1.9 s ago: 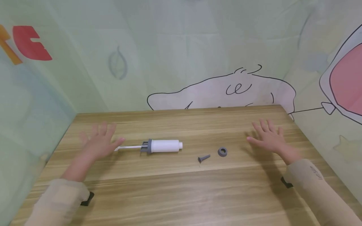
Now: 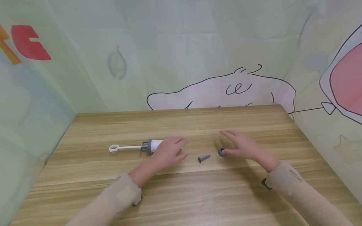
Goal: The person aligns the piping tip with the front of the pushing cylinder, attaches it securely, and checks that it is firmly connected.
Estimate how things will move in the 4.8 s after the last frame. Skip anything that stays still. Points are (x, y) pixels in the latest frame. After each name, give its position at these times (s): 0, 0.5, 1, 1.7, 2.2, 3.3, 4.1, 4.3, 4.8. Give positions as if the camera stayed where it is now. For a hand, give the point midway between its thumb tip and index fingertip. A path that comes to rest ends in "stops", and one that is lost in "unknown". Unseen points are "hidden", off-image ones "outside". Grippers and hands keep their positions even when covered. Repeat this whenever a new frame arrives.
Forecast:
gray tapered piping tip: (204, 158) (204, 158) (204, 158) (204, 157) (206, 158) (204, 149) stops
gray coupler ring: (222, 152) (222, 152) (221, 151) (221, 151) (221, 151) (220, 146) (215, 146) (213, 147) (209, 149)
left hand: (182, 146) (191, 154) (195, 157) (195, 160) (196, 161) (193, 152) stops
right hand: (214, 141) (213, 146) (211, 149) (211, 151) (211, 152) (213, 146) (207, 146) (206, 147) (202, 149)

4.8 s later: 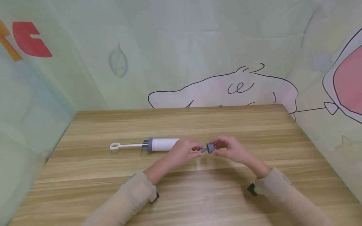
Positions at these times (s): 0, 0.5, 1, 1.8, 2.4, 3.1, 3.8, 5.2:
gray coupler ring: (210, 148) (207, 149) (205, 150) (205, 149) (205, 149) (205, 149) (204, 151) (207, 151)
left hand: (197, 152) (197, 151) (195, 151) (196, 151) (196, 150) (196, 150) (193, 151) (168, 143)
right hand: (203, 148) (200, 149) (198, 149) (198, 149) (199, 148) (198, 149) (196, 151) (199, 152)

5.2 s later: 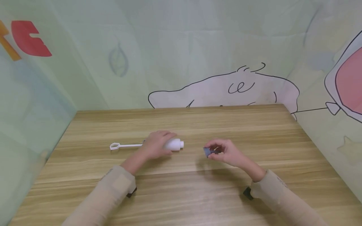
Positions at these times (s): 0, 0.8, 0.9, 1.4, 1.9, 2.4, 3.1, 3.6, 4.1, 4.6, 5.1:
white piping cylinder with plunger: (165, 144) (164, 145) (164, 145) (165, 145) (169, 146) (175, 148) (181, 149) stops
left hand: (169, 143) (161, 144) (161, 145) (162, 145) (166, 146) (171, 148) (177, 149) stops
right hand: (199, 152) (201, 152) (201, 152) (201, 151) (200, 148) (199, 147) (195, 148) (195, 148) (194, 148) (195, 146) (195, 144)

